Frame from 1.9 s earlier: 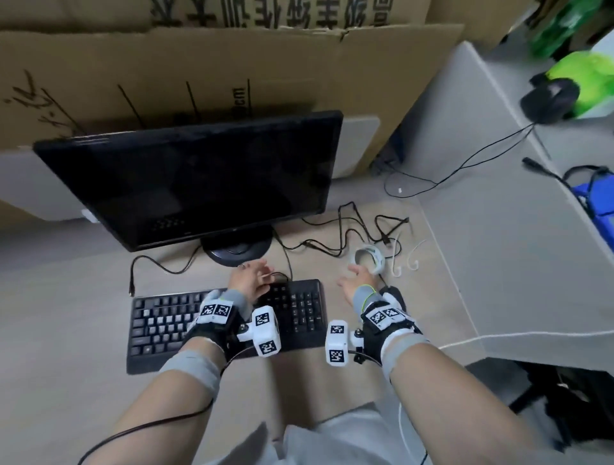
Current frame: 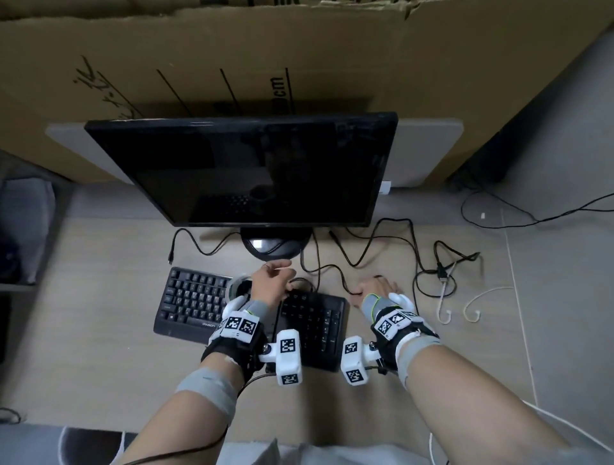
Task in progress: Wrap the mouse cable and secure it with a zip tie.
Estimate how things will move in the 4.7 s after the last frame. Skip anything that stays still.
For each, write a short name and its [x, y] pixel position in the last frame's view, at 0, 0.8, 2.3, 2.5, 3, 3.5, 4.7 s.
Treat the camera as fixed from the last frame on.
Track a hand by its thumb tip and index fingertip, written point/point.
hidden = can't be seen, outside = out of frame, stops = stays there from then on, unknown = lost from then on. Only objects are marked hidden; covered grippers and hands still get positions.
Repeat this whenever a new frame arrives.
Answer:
thin black cable: [305, 269] [337, 269] [253, 212] [261, 220] [244, 274] [258, 275] [232, 262]
left hand: [291, 273]/[289, 265] [315, 253]/[318, 252] [251, 238]/[267, 243] [240, 222]/[272, 237] [232, 236]/[210, 235] [262, 269]/[279, 266] [215, 211]/[240, 201]
right hand: [355, 293]/[354, 293] [349, 255]/[350, 235] [284, 234]/[282, 236] [280, 248]/[308, 271] [279, 278]/[283, 277] [265, 245]/[282, 240] [287, 251]/[278, 262]

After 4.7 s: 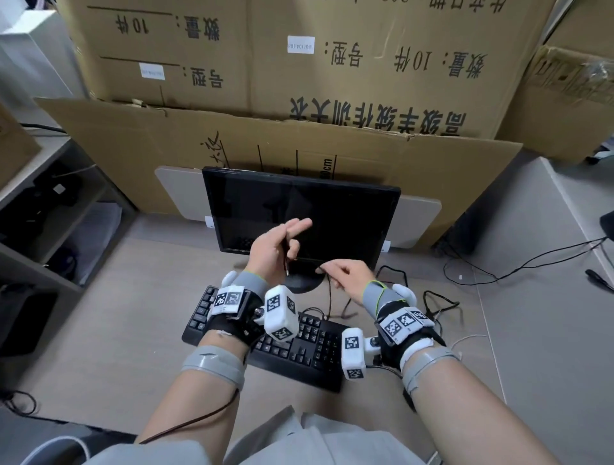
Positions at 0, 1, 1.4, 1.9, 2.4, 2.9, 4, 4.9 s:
thin black cable: [293, 259] [310, 273] [319, 267] [329, 252] [360, 273] [379, 275] [357, 293] [408, 307]
left hand: [287, 225]/[300, 224] [309, 265]/[318, 272] [313, 237]/[324, 246] [319, 239]/[328, 247] [350, 256]/[358, 269] [376, 263]/[384, 276] [358, 262]/[365, 298] [407, 307]/[411, 317]
right hand: [326, 260]/[317, 269] [313, 267]/[319, 275] [336, 263]/[326, 262] [337, 258]/[333, 254] [367, 279]/[367, 286] [378, 275]/[374, 270] [361, 286]/[355, 281] [443, 325]/[441, 335]

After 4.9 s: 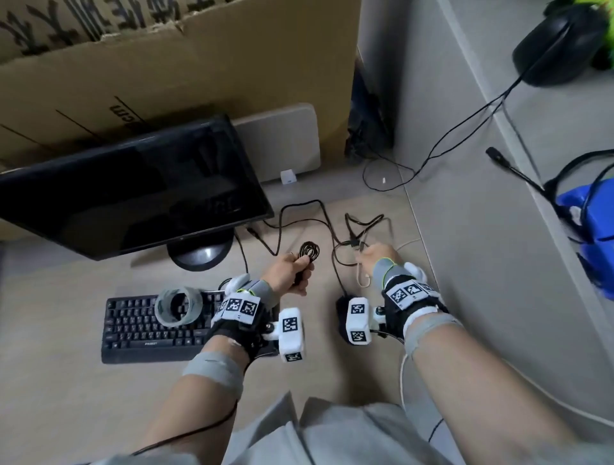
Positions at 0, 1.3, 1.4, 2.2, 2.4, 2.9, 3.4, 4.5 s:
thin black cable: [306, 257] [255, 262] [244, 261] [223, 256] [228, 252] [232, 257] [230, 256] [218, 263]
white zip tie: [360, 268] [285, 263] [274, 263] [248, 263] [240, 245] [224, 249] [220, 250] [222, 268]
left hand: [307, 256]/[311, 268] [253, 263]/[251, 281] [243, 264]/[240, 277] [218, 265]/[224, 276] [221, 262]/[227, 270] [216, 248]/[228, 277] [216, 247]/[224, 278] [214, 269]/[217, 272]
right hand: [359, 253]/[362, 263] [278, 277]/[267, 278] [265, 272]/[255, 276] [231, 278]/[235, 272] [225, 263]/[224, 273] [224, 263]/[233, 280] [219, 264]/[230, 283] [206, 270]/[212, 282]

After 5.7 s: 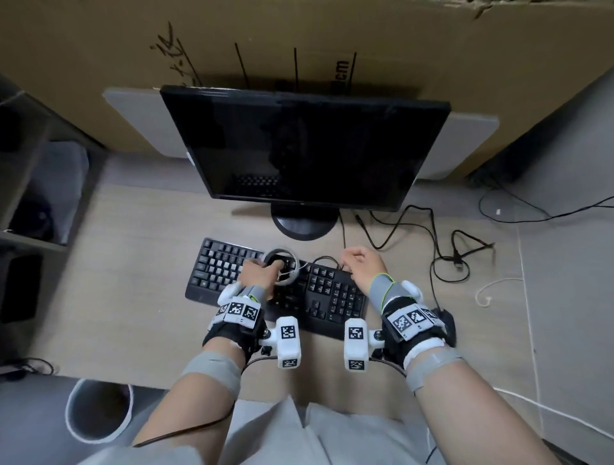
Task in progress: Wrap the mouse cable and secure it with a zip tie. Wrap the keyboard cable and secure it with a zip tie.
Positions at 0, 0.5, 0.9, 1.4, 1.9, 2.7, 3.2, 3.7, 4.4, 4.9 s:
thick black cable: [430, 228] [430, 228] [430, 228] [430, 228] [403, 241] [396, 218] [359, 245] [351, 218] [341, 225] [351, 220]
white zip tie: [489, 286] [489, 286] [492, 280] [426, 253] [393, 239] [408, 210] [413, 248] [367, 230] [356, 213] [390, 240]
left hand: [285, 260]/[267, 268] [378, 244]/[374, 239] [405, 272]/[404, 271] [444, 266]/[447, 270] [401, 248]/[413, 253] [441, 219]/[443, 227] [450, 262]/[431, 287] [434, 278]/[423, 273] [385, 233]/[391, 232] [445, 268]/[439, 259]
right hand: [340, 256]/[339, 257] [457, 289]/[447, 285] [465, 304]/[484, 294] [441, 288]/[437, 284] [463, 247]/[461, 251] [452, 255]/[456, 246] [432, 260]/[415, 247] [417, 235]/[417, 245] [431, 241]/[431, 270] [424, 225]/[428, 242]

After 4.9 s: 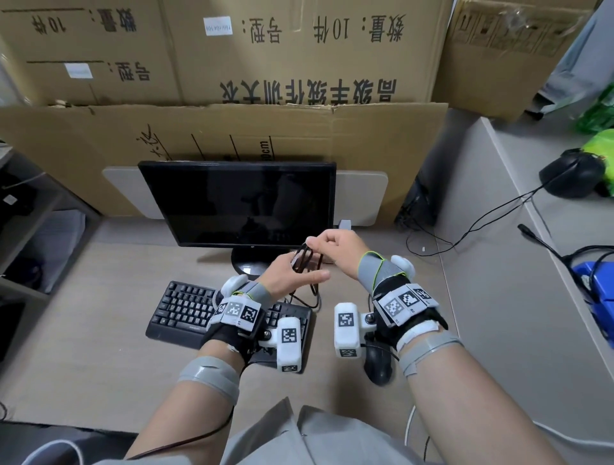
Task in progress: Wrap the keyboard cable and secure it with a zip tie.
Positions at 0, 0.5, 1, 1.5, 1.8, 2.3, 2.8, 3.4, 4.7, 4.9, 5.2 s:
thick black cable: [305, 266] [273, 248] [267, 265] [268, 262] [254, 261] [206, 261] [191, 241] [228, 259] [235, 247] [237, 242] [228, 241]
white zip tie: [296, 257] [253, 229] [241, 238] [256, 245] [234, 242] [195, 254] [187, 237] [210, 252] [233, 226] [216, 238] [241, 234]
left hand: [328, 271]/[324, 264] [274, 218]/[279, 244] [268, 233]/[265, 258] [285, 249]/[283, 274] [270, 248]/[266, 272] [207, 246]/[217, 255] [195, 229]/[192, 236] [238, 248]/[245, 260] [243, 240]/[234, 253] [237, 234]/[237, 241] [228, 238]/[223, 234]
right hand: [308, 238]/[316, 253] [295, 271]/[292, 293] [291, 258]/[285, 260] [293, 239]/[282, 224] [271, 254]/[269, 245] [241, 267]/[231, 269] [213, 274]/[218, 283] [237, 231]/[224, 239] [264, 214]/[255, 220] [256, 224]/[245, 229] [266, 222]/[256, 227]

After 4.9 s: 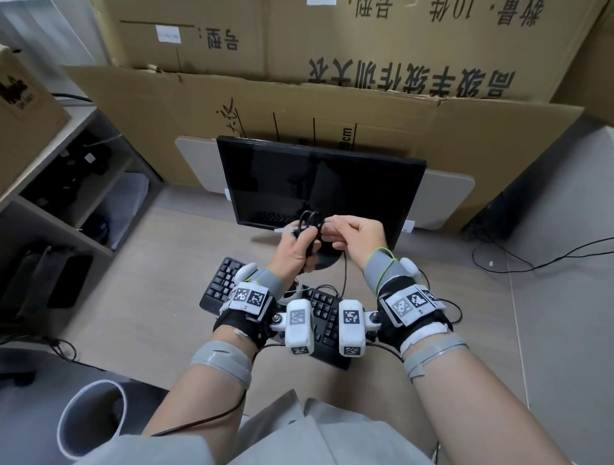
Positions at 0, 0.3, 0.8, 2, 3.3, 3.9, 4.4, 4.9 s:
thick black cable: [309, 233] [297, 229] [303, 230] [316, 240] [309, 243] [316, 247] stops
white zip tie: [296, 228] [318, 227] [302, 226] [312, 227] [311, 226] [311, 233] stops
left hand: [318, 227]/[316, 234] [304, 228]/[298, 223] [313, 221]/[306, 224] [318, 226]/[317, 248] [303, 225]/[317, 240] [314, 223]/[326, 249] stops
right hand: [337, 219]/[325, 222] [348, 218]/[337, 222] [335, 226]/[324, 226] [319, 224]/[325, 240] [317, 233]/[313, 236] [321, 238]/[328, 243] stops

